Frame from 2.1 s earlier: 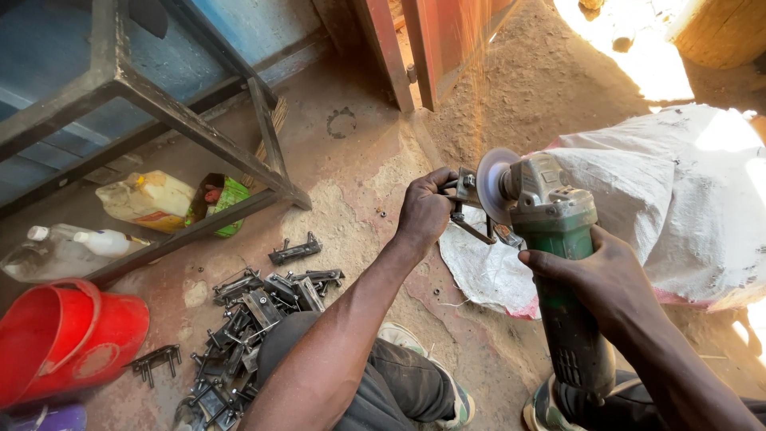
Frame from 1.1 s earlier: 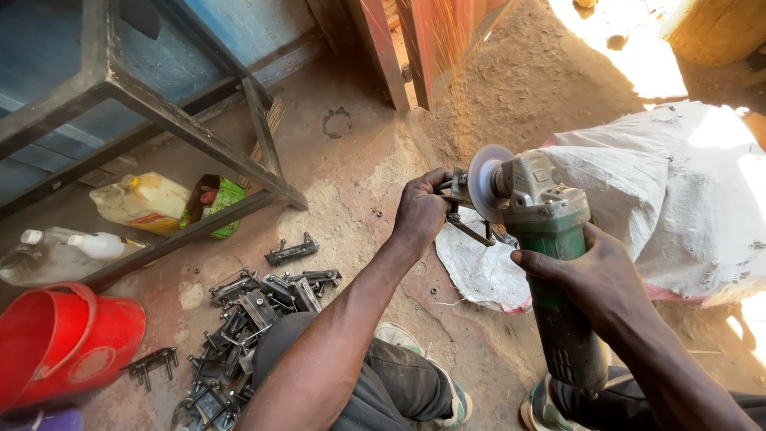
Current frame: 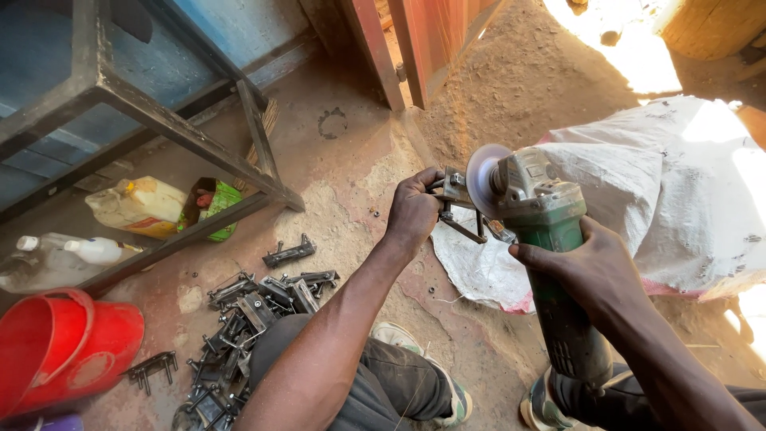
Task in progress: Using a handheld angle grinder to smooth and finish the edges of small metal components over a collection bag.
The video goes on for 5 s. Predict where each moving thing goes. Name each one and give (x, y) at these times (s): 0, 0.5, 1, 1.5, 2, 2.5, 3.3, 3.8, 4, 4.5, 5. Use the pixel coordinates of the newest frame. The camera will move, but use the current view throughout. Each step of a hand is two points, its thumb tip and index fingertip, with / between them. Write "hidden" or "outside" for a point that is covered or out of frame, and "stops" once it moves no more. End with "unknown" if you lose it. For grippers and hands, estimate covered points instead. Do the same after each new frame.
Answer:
green angle grinder: (549, 249) (553, 247) (553, 246) (560, 245) (560, 242) (559, 241) (565, 242) (561, 240) stops
metal bracket with bolts: (458, 198) (462, 196) (456, 184) (460, 184) (458, 183) (449, 174) (448, 168) (453, 175) stops
left hand: (440, 209)/(456, 190) (443, 210)/(459, 186) (432, 200)/(450, 171) (435, 205)/(447, 174) (432, 205)/(445, 173) (424, 199)/(433, 163) (422, 194)/(427, 159) (430, 198)/(435, 167) stops
right hand: (515, 252)/(534, 236) (518, 247)/(540, 234) (518, 242)/(536, 235) (516, 241)/(548, 240) (520, 236)/(551, 237) (520, 236)/(551, 235) (530, 234)/(559, 236) (525, 234)/(555, 232) (528, 233)/(557, 232) (525, 232)/(555, 233) (521, 235)/(549, 236)

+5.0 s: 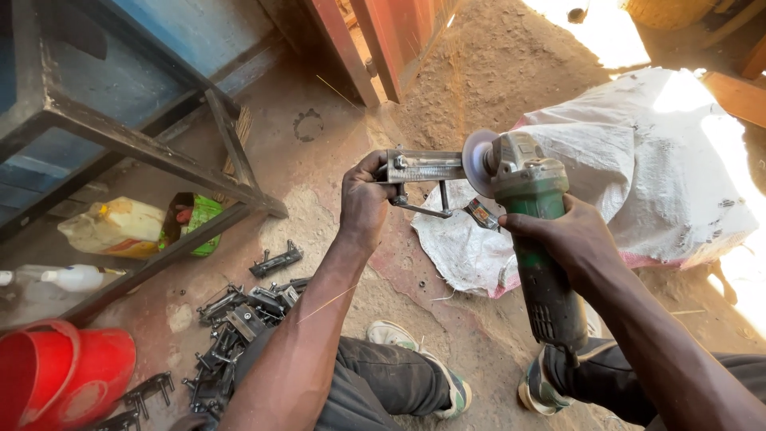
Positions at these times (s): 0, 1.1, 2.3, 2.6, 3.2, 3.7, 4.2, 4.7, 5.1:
green angle grinder: (535, 223) (545, 219) (529, 232) (534, 233) (517, 249) stops
metal bracket with bolts: (425, 170) (421, 164) (434, 192) (413, 182) (400, 175) stops
left hand: (403, 195)/(407, 157) (402, 193)/(396, 152) (428, 201)/(435, 190) (423, 186)/(402, 166) (409, 162)/(398, 174) (417, 169)/(407, 172) stops
right hand: (496, 223)/(525, 220) (507, 215)/(536, 214) (495, 232)/(512, 224) (500, 230)/(515, 224) (482, 245)/(497, 242) (483, 245)/(498, 242) (483, 243)/(498, 238) stops

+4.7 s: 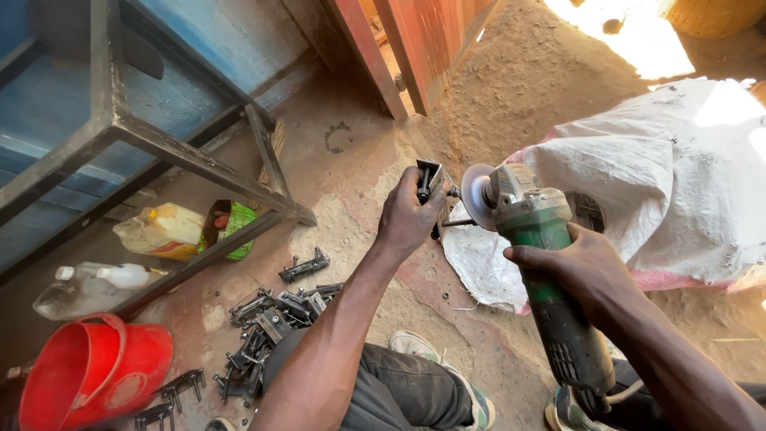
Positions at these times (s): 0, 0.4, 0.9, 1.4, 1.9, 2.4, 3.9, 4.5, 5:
metal bracket with bolts: (433, 188) (429, 186) (426, 181) (422, 179) (418, 176) (417, 174) (412, 169) stops
left hand: (446, 184)/(435, 183) (442, 183)/(432, 183) (437, 176)/(430, 178) (431, 173)/(426, 172) (430, 165)/(418, 177) (426, 162)/(415, 173) (405, 157)/(403, 152) stops

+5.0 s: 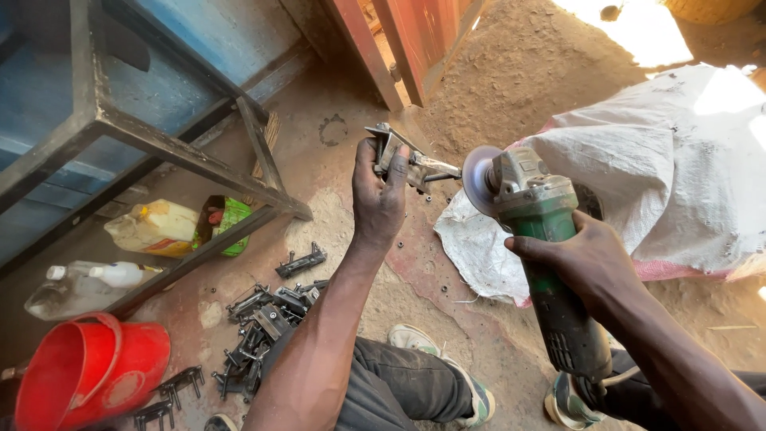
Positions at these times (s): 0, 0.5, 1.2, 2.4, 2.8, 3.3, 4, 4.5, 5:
green angle grinder: (545, 244) (545, 246) (546, 245) hidden hidden hidden (695, 201) outside outside
metal bracket with bolts: (406, 159) (409, 162) (410, 164) (311, 187) (244, 340) (294, 299) hidden hidden hidden
left hand: (403, 149)/(399, 149) (411, 153)/(406, 155) (410, 151)/(405, 154) (279, 176)/(289, 178) (247, 326)/(234, 340) (294, 298)/(293, 300) (537, 218)/(543, 204) (612, 225)/(612, 230) (627, 233)/(627, 235)

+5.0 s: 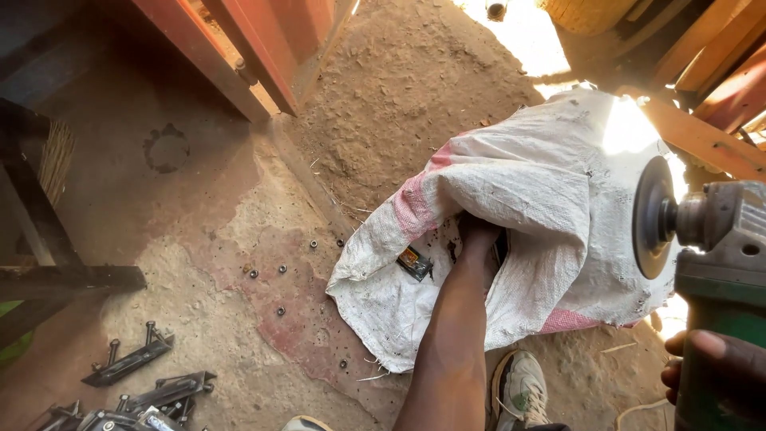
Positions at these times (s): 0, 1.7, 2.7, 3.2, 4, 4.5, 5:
green angle grinder: (724, 305) (710, 342) outside outside outside outside outside
metal bracket with bolts: hidden hidden (339, 256) (256, 406) (228, 378) (239, 366) (247, 357)
left hand: (525, 266)/(524, 266) (514, 264)/(504, 264) (302, 312)/(325, 270) (180, 391)/(193, 377) (176, 410)/(183, 366) (203, 366)/(168, 340) (239, 372)/(208, 324)
right hand: (696, 331)/(672, 349) (642, 350)/(654, 359) outside outside outside outside outside

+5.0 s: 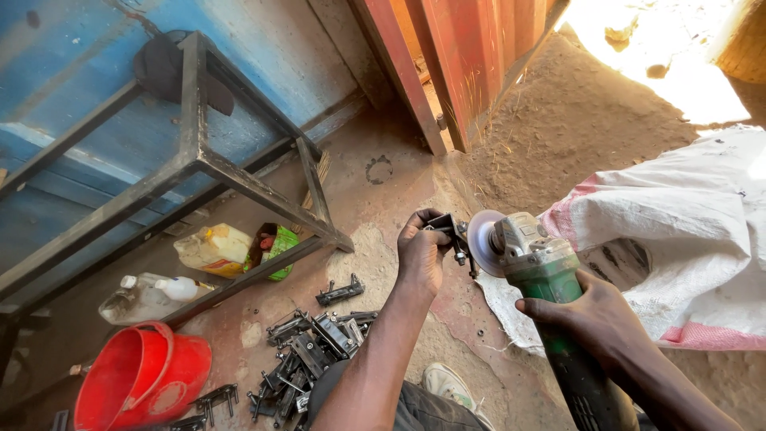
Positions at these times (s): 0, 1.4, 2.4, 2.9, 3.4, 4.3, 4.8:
left hand: (447, 243)/(438, 215) (445, 212)/(442, 216) (440, 211)/(442, 218) (438, 211)/(439, 218) (432, 210)/(438, 216) (424, 209)/(427, 220) (411, 206)/(415, 216)
right hand: (519, 305)/(535, 292) (515, 303)/(536, 290) (513, 305)/(533, 291) (513, 308)/(532, 292) (512, 307)/(531, 288) (498, 304)/(528, 295) (504, 306)/(532, 299)

